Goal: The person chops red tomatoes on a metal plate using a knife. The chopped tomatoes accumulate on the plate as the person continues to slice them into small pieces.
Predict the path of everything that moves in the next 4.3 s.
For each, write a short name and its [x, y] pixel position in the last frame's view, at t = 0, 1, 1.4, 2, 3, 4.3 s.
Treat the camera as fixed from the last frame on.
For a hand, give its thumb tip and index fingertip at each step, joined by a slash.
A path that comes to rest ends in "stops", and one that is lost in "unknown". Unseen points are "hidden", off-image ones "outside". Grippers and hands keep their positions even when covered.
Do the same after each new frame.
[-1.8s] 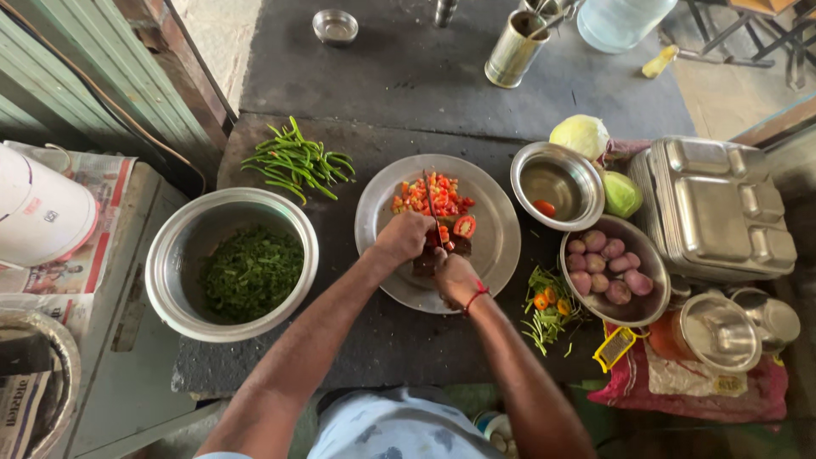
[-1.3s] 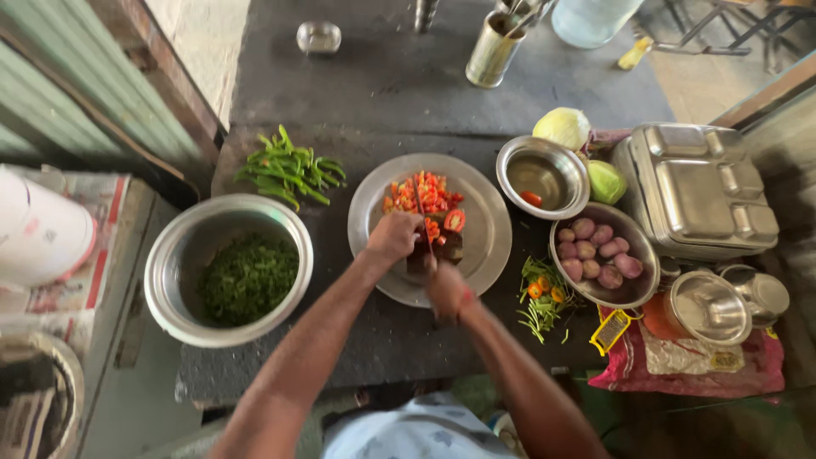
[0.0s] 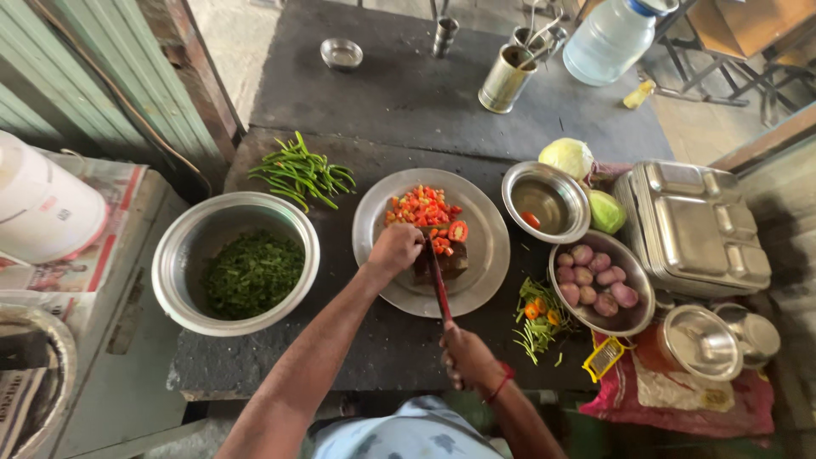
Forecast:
red-handled knife: [439, 283] [509, 272] [496, 274] [444, 261] [437, 244] [438, 231]
tomato half: [458, 231] [458, 231] [442, 238] [427, 242] [427, 244] [433, 237]
left hand: [420, 247]/[420, 242] [462, 213]/[463, 199] [451, 249]/[447, 229] [424, 249]/[431, 234] [430, 255]/[432, 241] [431, 253]/[448, 244]
right hand: [448, 329]/[446, 347] [514, 319]/[499, 333] [503, 318]/[491, 335] [457, 301]/[450, 323] [438, 277]/[439, 310] [442, 264]/[436, 286]

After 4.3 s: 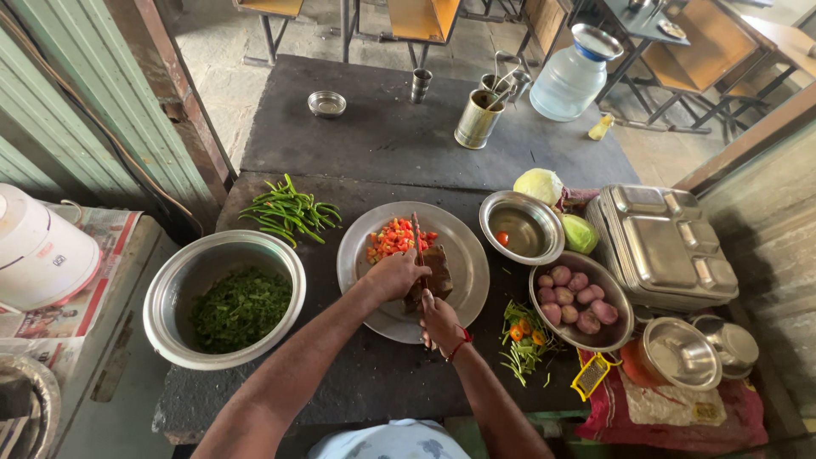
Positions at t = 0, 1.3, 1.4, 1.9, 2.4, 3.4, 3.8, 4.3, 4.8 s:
red-handled knife: [420, 259] [457, 299] [451, 297] [443, 290] [432, 274] [435, 296] [426, 270] stops
tomato half: [416, 265] [419, 273] [423, 275] [423, 281] stops
right hand: [425, 291]/[421, 313] [457, 345]/[445, 358] [455, 343]/[443, 358] [455, 324]/[443, 346] [445, 305]/[446, 337] [443, 342]/[439, 363] [438, 301]/[441, 333] stops

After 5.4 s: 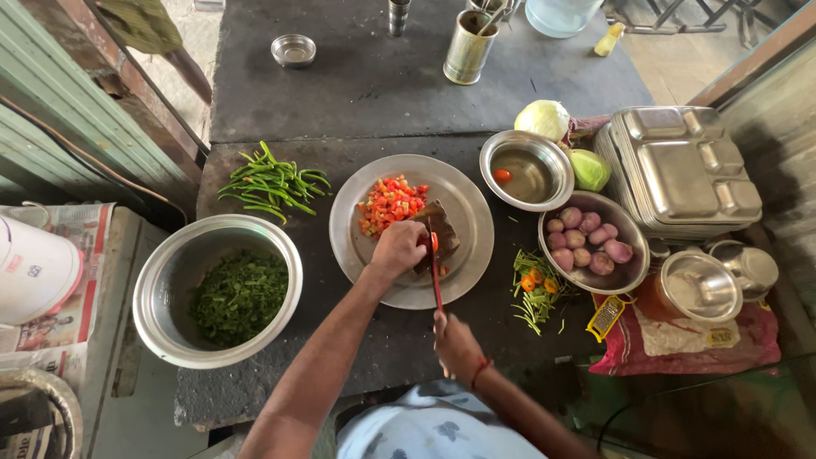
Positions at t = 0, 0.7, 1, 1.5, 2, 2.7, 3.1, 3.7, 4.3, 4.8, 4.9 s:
red-handled knife: [435, 270] [464, 237] [444, 239] [443, 247] [447, 256] [451, 250] [421, 218] [446, 252] [440, 259] [442, 217] [462, 207]
left hand: [424, 245]/[423, 239] [438, 245]/[436, 222] [434, 248]/[431, 229] [425, 242]/[430, 233] [431, 243]/[431, 237] [430, 243]/[427, 240] [429, 244]/[426, 240] [421, 240]/[422, 242] [423, 243]/[425, 243] [430, 241]/[426, 228] [445, 240]/[437, 221]
right hand: [435, 307]/[436, 328] [482, 281]/[474, 299] [462, 277]/[458, 296] [462, 283]/[463, 300] [461, 280]/[466, 301] [469, 278]/[469, 294] [438, 260]/[440, 273] [470, 283]/[474, 302] [452, 285]/[459, 306] [459, 256]/[456, 278] [477, 250]/[470, 271]

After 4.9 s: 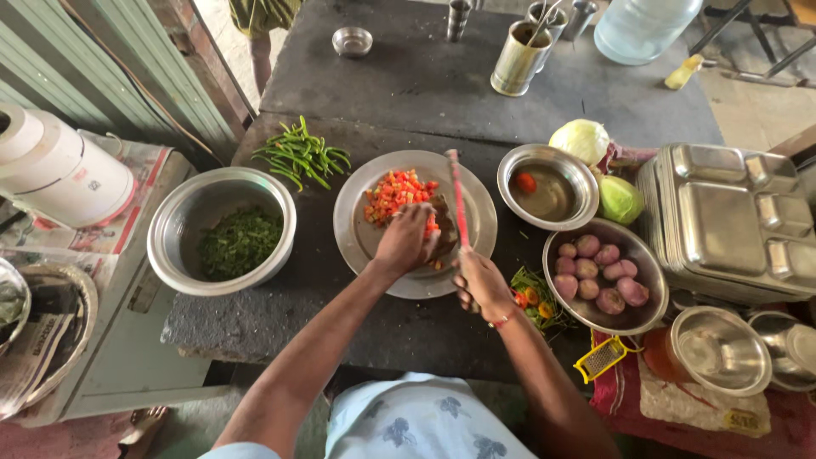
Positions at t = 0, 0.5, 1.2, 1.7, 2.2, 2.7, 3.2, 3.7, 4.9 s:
red-handled knife: [459, 204] [500, 252] [552, 308] [564, 299] [572, 274] [531, 255] [490, 235] [448, 216] [450, 235]
red tomato: [524, 182] [524, 182] [526, 167] [543, 169] [433, 183] [410, 201] [409, 211] [423, 221] [434, 222]
left hand: [434, 233]/[431, 213] [438, 172]/[432, 148] [540, 189]/[544, 183] [550, 172]/[544, 162] [441, 192]/[435, 171] [412, 216]/[406, 192] [420, 220]/[412, 197] [428, 232]/[418, 207] [434, 236]/[431, 209]
right hand: [465, 250]/[455, 270] [498, 302]/[483, 314] [543, 352]/[526, 357] [546, 355]/[539, 359] [541, 336]/[542, 341] [562, 273]/[568, 282] [537, 298]/[544, 311] [468, 259]/[455, 280] [466, 276]/[458, 301]

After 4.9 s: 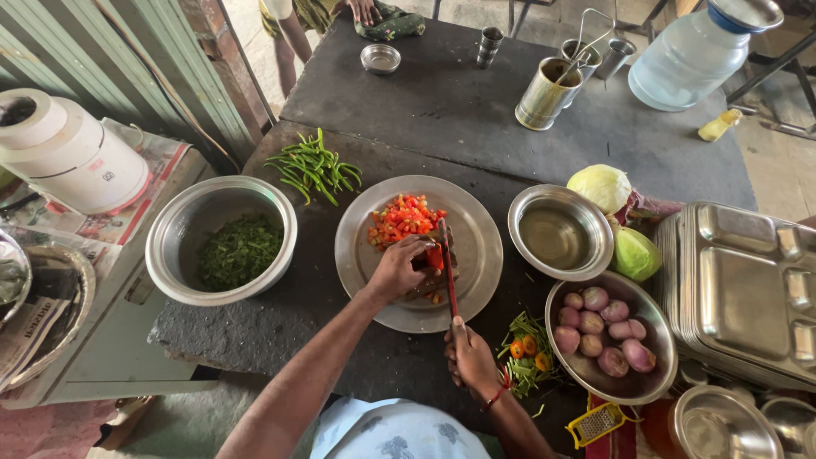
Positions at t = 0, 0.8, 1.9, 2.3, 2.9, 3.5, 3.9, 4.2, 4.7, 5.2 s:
red-handled knife: [449, 272] [444, 239] [443, 267] [438, 284] [439, 255] [432, 260] [430, 254] [430, 262] [429, 276] [430, 282]
red tomato: [433, 256] [433, 261] [431, 259] [432, 256] [418, 255] [419, 255] [421, 261] stops
left hand: [432, 271]/[432, 243] [434, 272]/[431, 249] [426, 269]/[432, 251] [429, 271]/[427, 251] [418, 264]/[424, 241] [410, 261]/[422, 242] [413, 266]/[424, 251] [414, 268]/[423, 254] [414, 265]/[422, 253] [416, 272]/[418, 256]
right hand: [459, 318]/[448, 342] [452, 282]/[452, 317] [455, 305]/[456, 339] [443, 312]/[443, 350] [450, 291]/[437, 313] [440, 302]/[430, 327] [432, 290]/[426, 326] [432, 301]/[424, 337] [428, 311]/[422, 345] [429, 313]/[420, 344]

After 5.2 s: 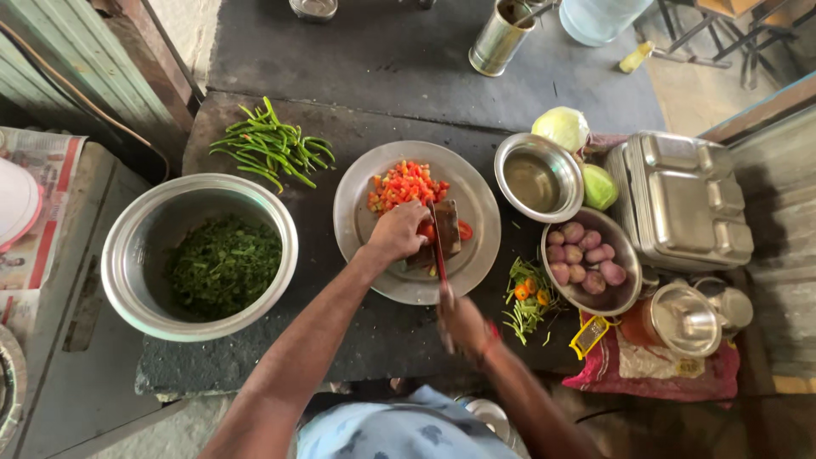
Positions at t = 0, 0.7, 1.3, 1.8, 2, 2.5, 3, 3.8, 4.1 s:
red-handled knife: [437, 246] [438, 237] [438, 238] [437, 257] [430, 217] [438, 245] [428, 219] [433, 241] [425, 222]
right hand: [444, 276]/[441, 306] [447, 280]/[442, 307] [447, 266]/[452, 304] [440, 284]/[439, 316] [432, 263]/[434, 292] [448, 292]/[443, 318] [433, 254]/[436, 291] [440, 273]/[443, 313] [433, 259]/[438, 296]

